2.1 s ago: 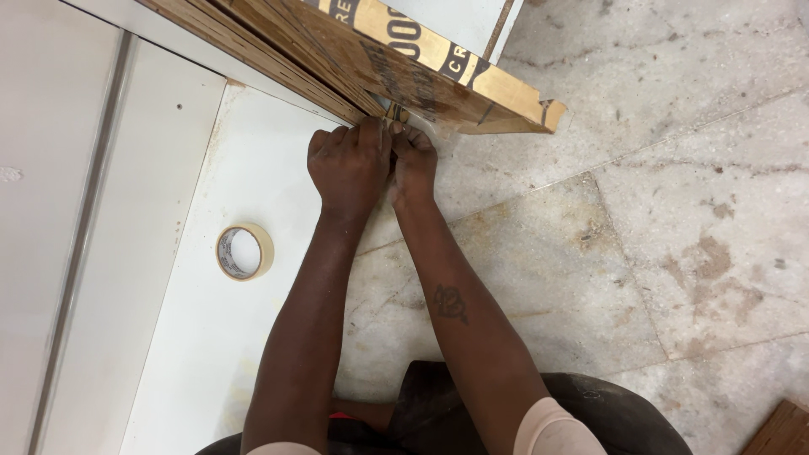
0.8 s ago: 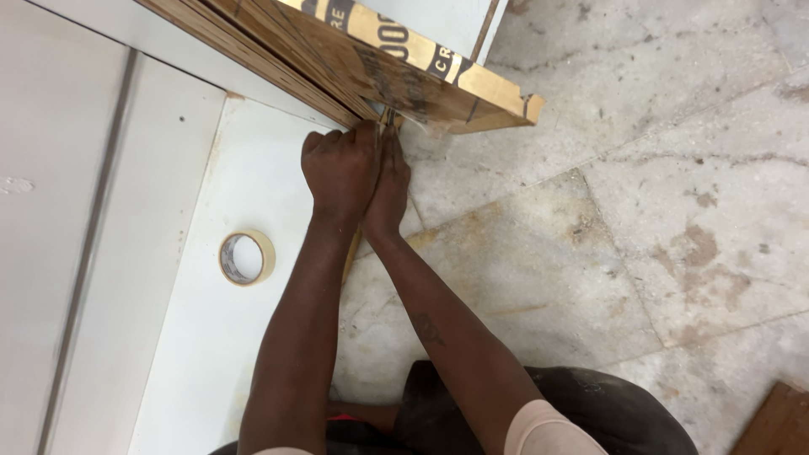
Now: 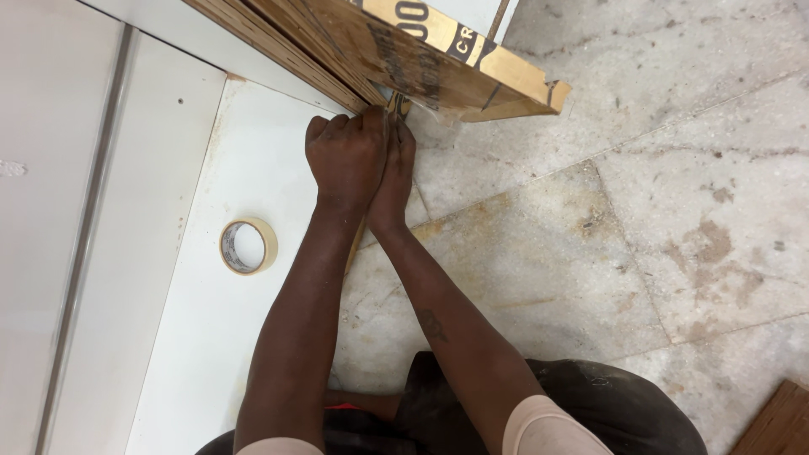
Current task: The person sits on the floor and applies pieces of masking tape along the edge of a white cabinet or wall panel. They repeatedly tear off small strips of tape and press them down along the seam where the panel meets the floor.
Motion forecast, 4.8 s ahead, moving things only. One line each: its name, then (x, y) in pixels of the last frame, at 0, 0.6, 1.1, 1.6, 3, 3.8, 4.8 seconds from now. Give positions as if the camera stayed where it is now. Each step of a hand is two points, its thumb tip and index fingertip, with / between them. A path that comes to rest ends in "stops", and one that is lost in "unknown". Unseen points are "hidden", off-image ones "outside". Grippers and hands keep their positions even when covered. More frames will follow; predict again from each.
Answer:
roll of cream masking tape: (248, 245) (248, 245) (248, 245) (248, 245) (248, 245) (254, 229) outside
left hand: (381, 115)/(373, 126) (383, 115)/(377, 123) (354, 201)/(349, 201) (349, 292)/(347, 280) (325, 285)/(319, 276) (302, 247)/(275, 226) outside/(226, 447)
right hand: (354, 146)/(391, 115) (375, 133)/(391, 117) (391, 143)/(399, 110) (368, 159)/(382, 102) (429, 151)/(428, 111) (402, 213)/(402, 205) outside/(381, 449)

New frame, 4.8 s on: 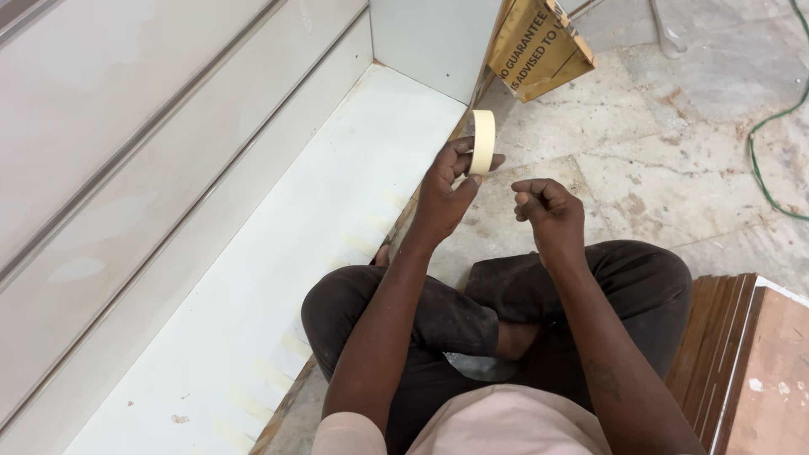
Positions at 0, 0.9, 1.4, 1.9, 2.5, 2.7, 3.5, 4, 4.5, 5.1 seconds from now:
roll of cream masking tape: (479, 142) (485, 179) (508, 164) (520, 187) (544, 159) (541, 157) (547, 139) (569, 116) (604, 146) (622, 183)
left hand: (477, 178)/(477, 142) (503, 194)/(508, 181) (509, 170)/(517, 175) (495, 169)/(510, 180) (534, 151)/(540, 155) (529, 147)/(531, 152) (538, 122)/(532, 123) (563, 123)/(542, 87) (589, 165)/(584, 98) (613, 202)/(624, 142)
right hand: (519, 194)/(515, 188) (578, 190)/(585, 162) (526, 175)/(529, 144) (518, 187)/(523, 154) (552, 167)/(560, 145) (554, 166)/(565, 143) (581, 144)/(581, 128) (599, 126)/(589, 137) (621, 130)/(621, 138) (618, 154)/(612, 160)

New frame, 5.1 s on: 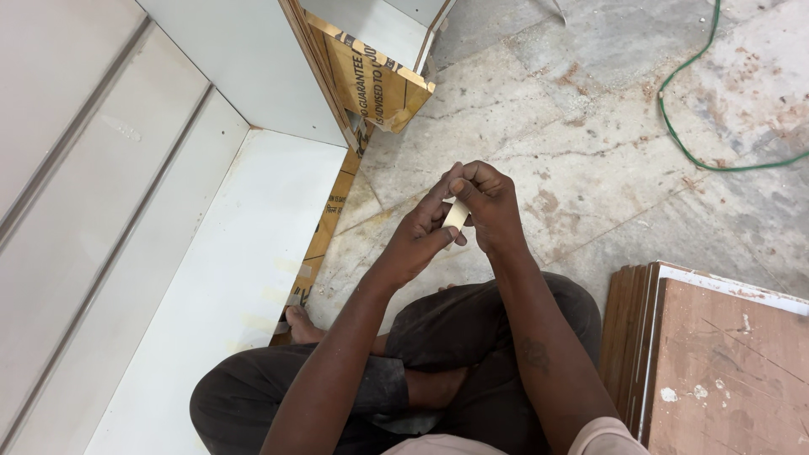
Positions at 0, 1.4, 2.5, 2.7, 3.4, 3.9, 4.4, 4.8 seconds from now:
roll of cream masking tape: (456, 214) (436, 168) (409, 164) (408, 164) (411, 174) (415, 174) (416, 183) (409, 186)
left hand: (458, 232)/(454, 166) (432, 208)/(425, 152) (421, 201)/(428, 171) (420, 202)/(428, 172) (423, 205)/(424, 177) (424, 204)/(425, 179) (426, 206)/(424, 184) (422, 218)/(424, 194)
right hand: (453, 180)/(453, 185) (459, 172)/(460, 145) (435, 184)/(442, 169) (434, 184)/(442, 173) (443, 173)/(442, 162) (440, 181)/(445, 174) (442, 175)/(445, 167) (439, 190)/(443, 187)

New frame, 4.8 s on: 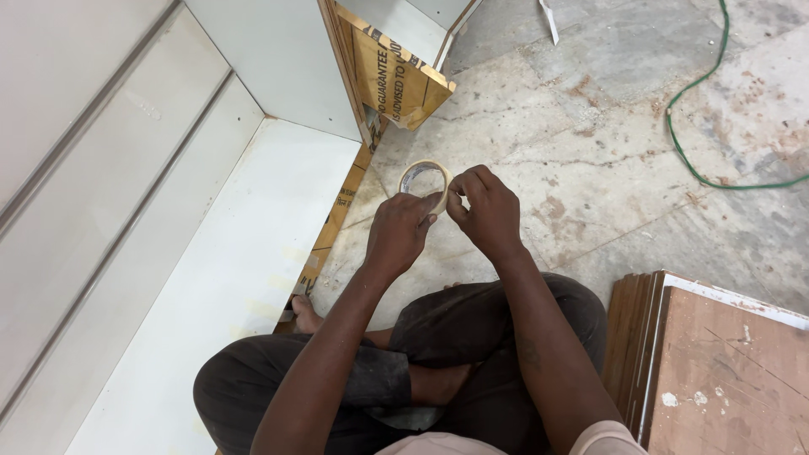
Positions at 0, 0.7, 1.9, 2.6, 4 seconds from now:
roll of cream masking tape: (425, 187) (406, 199) (394, 203) (390, 213) (293, 216)
left hand: (435, 218)/(438, 195) (420, 216)/(417, 201) (399, 212)/(389, 191) (391, 207)/(394, 204) (325, 212)/(320, 216)
right hand: (453, 192)/(458, 190) (426, 195)/(427, 182) (424, 182)/(423, 173) (402, 207)/(403, 195) (390, 202)/(387, 204)

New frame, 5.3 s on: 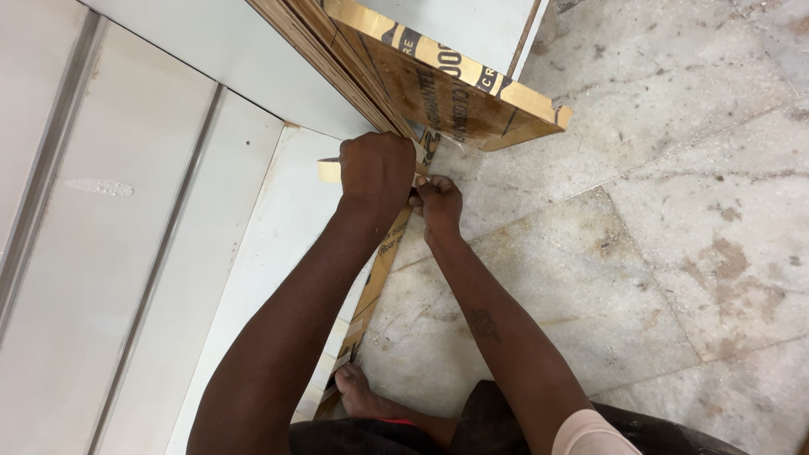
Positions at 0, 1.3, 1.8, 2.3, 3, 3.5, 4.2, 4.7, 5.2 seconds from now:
roll of cream masking tape: (341, 171) (323, 169) (311, 157) (299, 161) (318, 149) (320, 153) (292, 189) (302, 308) (377, 344)
left hand: (395, 169)/(393, 168) (368, 164)/(368, 170) (354, 158)/(354, 163) (358, 154)/(343, 159) (356, 141)/(356, 146) (368, 146)/(362, 146) (327, 176)/(328, 175) (314, 314)/(277, 258) (393, 356)/(366, 300)
right hand: (419, 177)/(419, 182) (418, 184)/(434, 179) (402, 215)/(420, 176) (427, 188)/(433, 158) (367, 199)/(383, 160) (351, 199)/(365, 154) (358, 185)/(374, 152) (365, 246)/(367, 229) (394, 332)/(398, 320)

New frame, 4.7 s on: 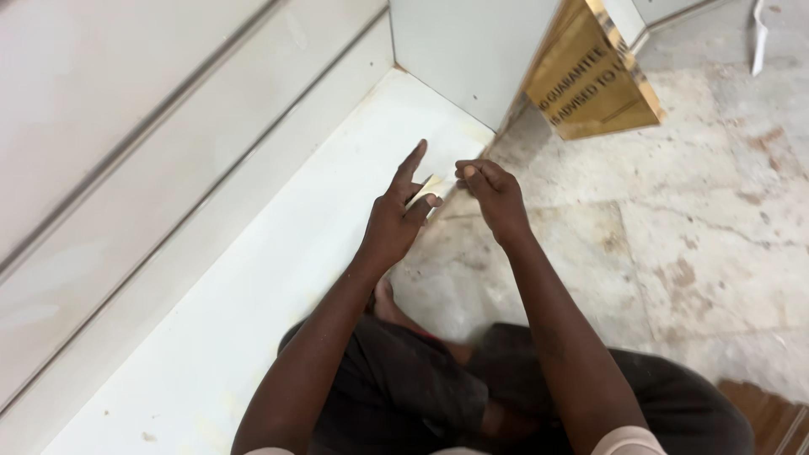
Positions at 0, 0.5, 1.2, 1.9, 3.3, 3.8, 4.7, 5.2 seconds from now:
roll of cream masking tape: (422, 193) (458, 251) (460, 186) (462, 133) (454, 137) (445, 122) (397, 113) (402, 111)
left hand: (435, 199)/(419, 144) (476, 261)/(471, 207) (479, 187)/(477, 178) (481, 171)/(480, 163) (478, 164)/(473, 163) (464, 147)/(461, 149) (436, 117)/(434, 118) (445, 120)/(442, 117)
right hand: (466, 172)/(460, 164) (474, 246)/(473, 240) (493, 193)/(487, 195) (477, 179)/(473, 177) (464, 199)/(492, 172) (451, 209)/(476, 182) (430, 162)/(464, 137) (423, 151)/(445, 122)

